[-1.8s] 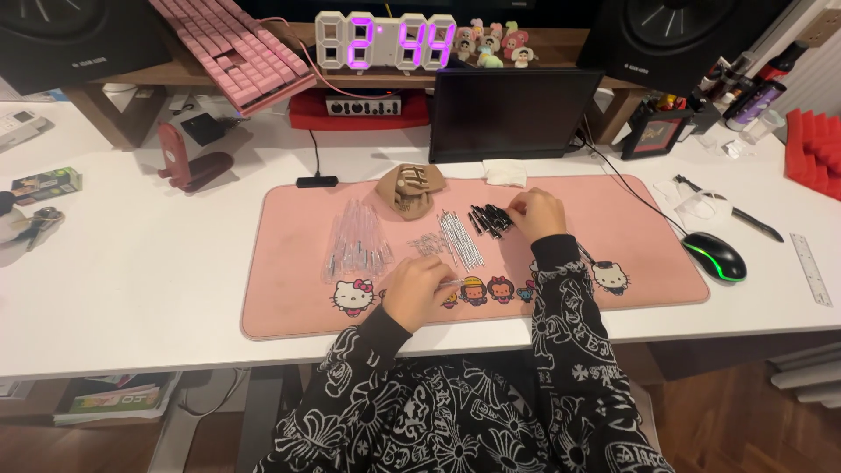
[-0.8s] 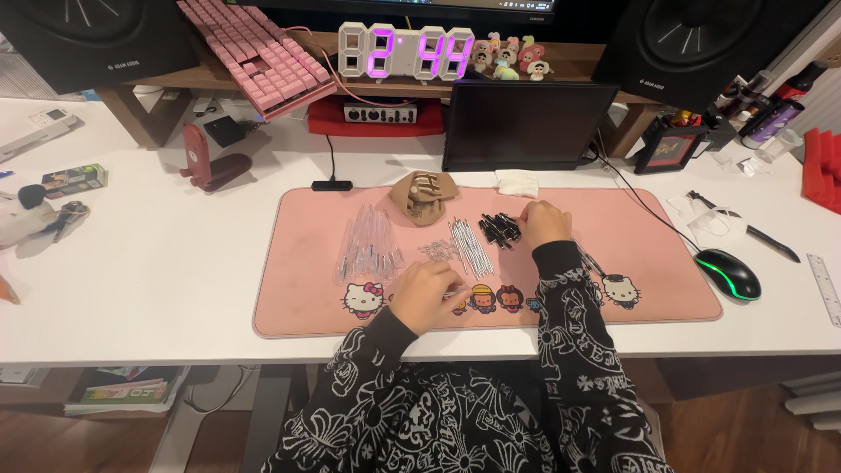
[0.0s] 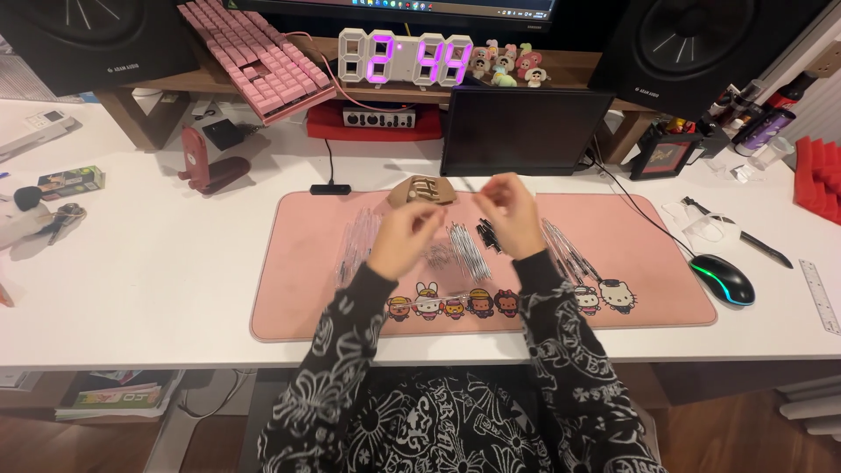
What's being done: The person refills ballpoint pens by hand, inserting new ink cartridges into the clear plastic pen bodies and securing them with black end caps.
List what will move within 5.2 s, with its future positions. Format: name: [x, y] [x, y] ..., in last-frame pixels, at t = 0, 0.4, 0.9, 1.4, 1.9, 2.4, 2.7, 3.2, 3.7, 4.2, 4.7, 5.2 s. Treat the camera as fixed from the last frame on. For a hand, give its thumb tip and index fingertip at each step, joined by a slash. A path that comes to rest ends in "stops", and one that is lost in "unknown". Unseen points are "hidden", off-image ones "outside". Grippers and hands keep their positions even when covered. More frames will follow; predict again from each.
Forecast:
black pen end cap: [472, 188] [422, 180] [431, 194] [437, 204] [429, 193] stops
crumpled brown paper: [422, 193] [422, 193] [420, 199] [421, 195] [415, 176] [422, 185] [418, 186] [417, 185] [425, 189] stops
left hand: [442, 215]/[446, 209] [427, 190]/[431, 187] [387, 189]/[398, 198] [432, 208]/[430, 212] [424, 199]/[423, 204] [415, 191]/[422, 198] [421, 195]/[425, 195] stops
right hand: [476, 198]/[486, 187] [428, 194]/[436, 184] [429, 197]/[439, 174] [449, 188]/[447, 169] [443, 161]/[441, 153] [436, 181]/[438, 170] [436, 183]/[437, 172] [431, 187]/[429, 175] [435, 184]/[433, 182] [433, 186]/[437, 189] stops

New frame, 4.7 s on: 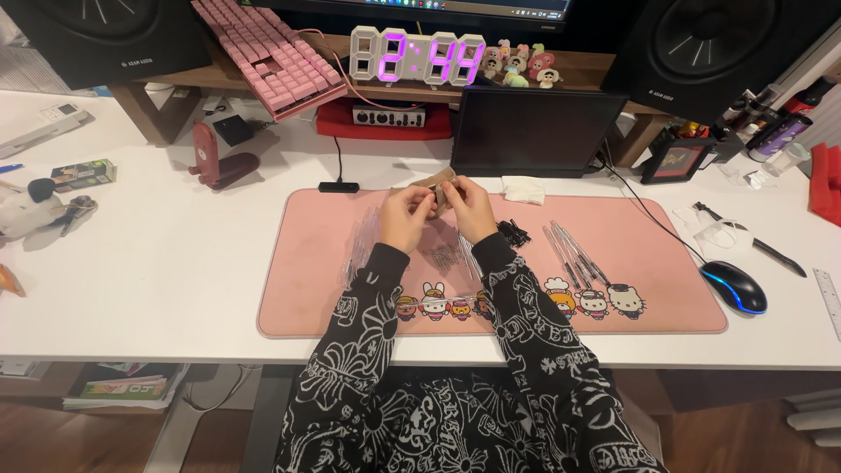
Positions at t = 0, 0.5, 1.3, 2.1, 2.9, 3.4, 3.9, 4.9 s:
left hand: [432, 198]/[434, 194] [428, 195]/[431, 190] [428, 193]/[427, 184] [430, 193]/[428, 184] [422, 186]/[422, 181] [428, 191]/[426, 185] [436, 198]/[435, 196] [435, 201]/[436, 197]

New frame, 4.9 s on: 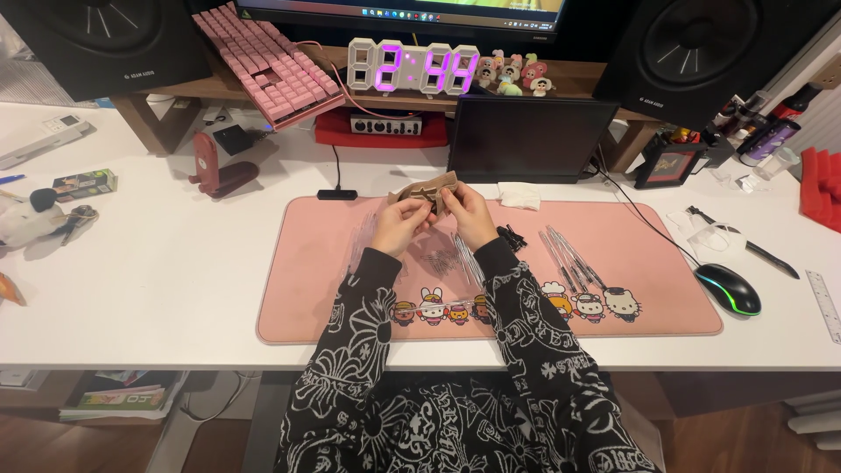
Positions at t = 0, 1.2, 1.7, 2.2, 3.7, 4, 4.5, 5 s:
left hand: [431, 206]/[433, 202] [429, 203]/[429, 201] [427, 204]/[428, 201] [425, 197]/[435, 210] [422, 197]/[432, 213] [423, 203]/[430, 208] [418, 194]/[419, 194] [415, 192]/[418, 192]
right hand: [440, 189]/[434, 188] [442, 191]/[442, 187] [442, 191]/[440, 191] [444, 190]/[442, 188] [443, 190]/[443, 188] [444, 190]/[443, 188] [436, 196]/[437, 190] [429, 201]/[432, 199]

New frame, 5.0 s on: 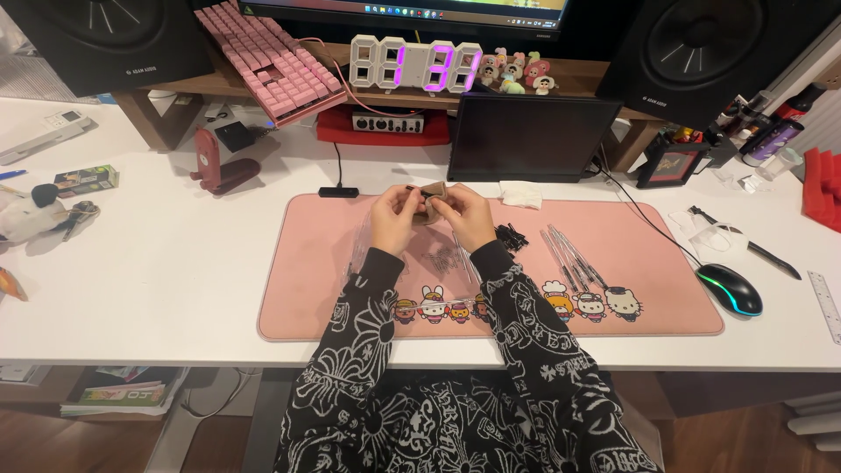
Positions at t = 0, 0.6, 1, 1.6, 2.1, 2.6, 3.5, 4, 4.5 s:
clear plastic pen body: [449, 300] [449, 300] [449, 300] [449, 300] [449, 300] [449, 300] [457, 300] [444, 267] [431, 236]
black pen end cap: [420, 192] [432, 193] [429, 197] hidden hidden [447, 196] [479, 189] [466, 185] [477, 193]
left hand: [417, 190]/[420, 190] [428, 197]/[431, 196] [431, 200]/[418, 198] [430, 207]/[429, 201] [427, 205]/[427, 200] [411, 193]/[409, 190] [471, 314]/[463, 292] [469, 300]/[461, 293] [439, 218]/[439, 207]
right hand: [430, 200]/[434, 197] [439, 191]/[439, 188] [434, 194]/[431, 195] [437, 193]/[434, 198] [440, 192]/[435, 196] [457, 187]/[459, 169] [484, 185]/[483, 181] [479, 190]/[477, 180] [489, 182]/[488, 174]

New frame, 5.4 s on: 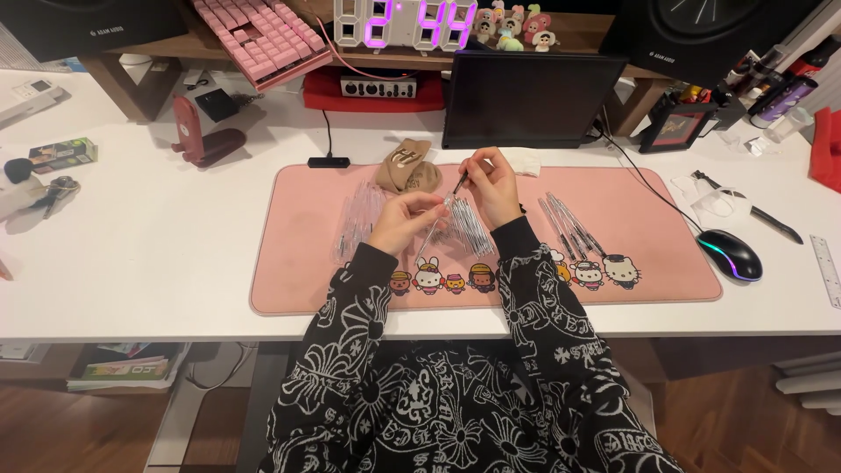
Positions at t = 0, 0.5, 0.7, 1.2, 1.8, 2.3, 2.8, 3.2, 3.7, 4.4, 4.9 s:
clear plastic pen body: [434, 227] [433, 228] [433, 225] [432, 224] [446, 208] [439, 205] [439, 202] [447, 192] [450, 193] [454, 184] [419, 172]
black pen end cap: [460, 183] [454, 186] [453, 184] [444, 191] [458, 179] [443, 173] [448, 169] [462, 163] [464, 166] [471, 162] [444, 173]
left hand: [446, 210]/[445, 199] [445, 210]/[446, 198] [443, 208]/[444, 198] [443, 203]/[442, 192] [448, 210]/[452, 201] [443, 206]/[444, 194] [444, 205]/[441, 194] [433, 193]/[444, 189] [408, 177]/[448, 191] [414, 180]/[447, 187] [404, 177]/[401, 162]
right hand: [468, 160]/[472, 158] [460, 166]/[465, 164] [461, 165]/[461, 166] [446, 177]/[446, 176] [464, 165]/[463, 157] [442, 185]/[447, 154] [443, 187]/[450, 148] [459, 172]/[467, 148] [464, 171]/[470, 152] [466, 169]/[475, 145] [457, 172]/[458, 165]

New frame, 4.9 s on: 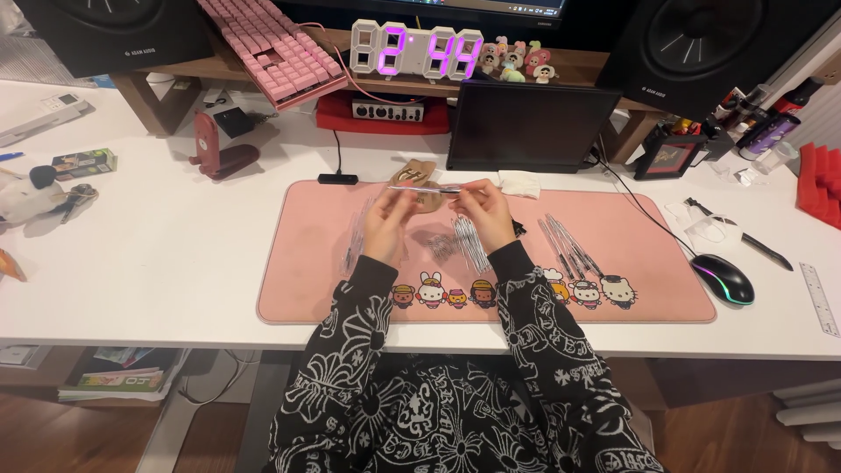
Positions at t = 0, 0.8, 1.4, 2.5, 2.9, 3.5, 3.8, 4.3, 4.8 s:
clear plastic pen body: [424, 191] [419, 201] [425, 204] [451, 201] [442, 198] [443, 198] [442, 199] [455, 199] [536, 194]
black pen end cap: [449, 192] [440, 213] [450, 216] [431, 213] [418, 205] [421, 205] [418, 206] [431, 213] hidden
left hand: [411, 194]/[408, 181] [407, 193]/[419, 189] [411, 195]/[422, 192] [424, 203]/[444, 197] [401, 192]/[429, 193] [422, 206]/[431, 191] [424, 207]/[427, 193] [445, 216]/[448, 195] [457, 265]/[475, 227]
right hand: [461, 192]/[462, 185] [447, 217]/[433, 198] [463, 203]/[436, 203] [483, 180]/[474, 183] [476, 183]/[466, 187] [475, 185]/[472, 194] [473, 187]/[469, 196] [467, 198]/[462, 187] [539, 206]/[541, 186]

